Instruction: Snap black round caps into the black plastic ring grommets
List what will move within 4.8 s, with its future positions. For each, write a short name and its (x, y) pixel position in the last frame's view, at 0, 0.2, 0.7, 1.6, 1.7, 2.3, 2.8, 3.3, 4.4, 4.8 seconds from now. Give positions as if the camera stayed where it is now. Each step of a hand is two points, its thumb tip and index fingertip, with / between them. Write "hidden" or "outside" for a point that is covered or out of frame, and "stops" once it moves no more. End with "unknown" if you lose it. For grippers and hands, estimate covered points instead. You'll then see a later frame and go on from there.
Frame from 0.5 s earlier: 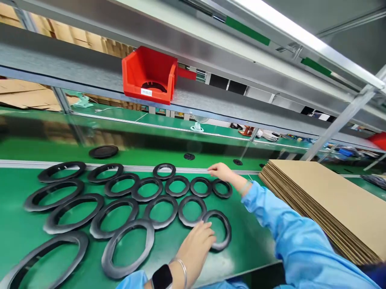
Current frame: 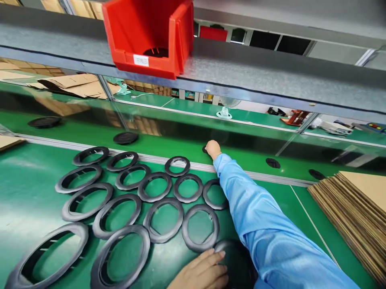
black plastic ring grommet: (232, 263) (234, 276) (235, 263) (207, 273) (206, 270) (205, 268) (206, 269) (205, 270) (206, 277) (207, 282)
black round cap: (206, 149) (213, 152) (241, 187) (211, 264) (209, 266) (207, 267) (206, 267) (204, 267) (205, 277) (206, 283)
left hand: (220, 284)/(228, 279) outside (241, 287)/(244, 249) outside/(203, 270) outside/(201, 269) outside/(197, 265) outside/(198, 271) outside/(196, 273) outside/(192, 262) (206, 288)/(196, 263)
right hand: (204, 147)/(206, 147) (213, 150)/(215, 151) (248, 187)/(243, 186) (219, 275)/(211, 264) (218, 277)/(211, 266) (217, 279)/(209, 274) (207, 272)/(209, 272) (208, 276)/(209, 270) (211, 252)/(210, 247) (209, 261)/(211, 251)

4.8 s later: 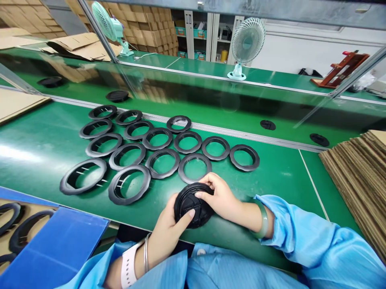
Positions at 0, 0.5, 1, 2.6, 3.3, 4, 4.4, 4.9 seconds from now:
black plastic ring grommet: (194, 206) (195, 206) (194, 205) (202, 111) stops
black round cap: (194, 207) (195, 207) (194, 207) (202, 110) stops
black plastic ring grommet: (195, 169) (195, 169) (195, 169) hidden (197, 185) stops
black round cap: (268, 124) (268, 124) (268, 124) (257, 122) (204, 179) (200, 182) stops
right hand: (197, 194)/(200, 187) (196, 195)/(203, 188) (193, 209)/(194, 190) (256, 119)/(258, 120) (206, 183)/(202, 181) (207, 186)/(200, 185) (202, 184)/(202, 187) (201, 184)/(199, 186)

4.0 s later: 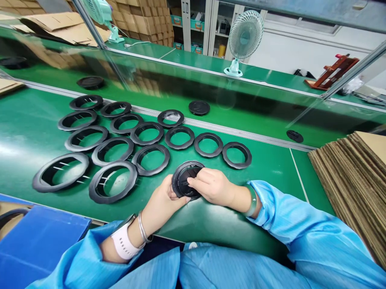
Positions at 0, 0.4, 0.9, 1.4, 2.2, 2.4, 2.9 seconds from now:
right hand: (197, 184)/(190, 183) (192, 182)/(192, 185) (191, 181)/(189, 184) (193, 182)/(184, 177) (193, 183)/(183, 175) (197, 173)/(192, 158) (193, 173)/(198, 173)

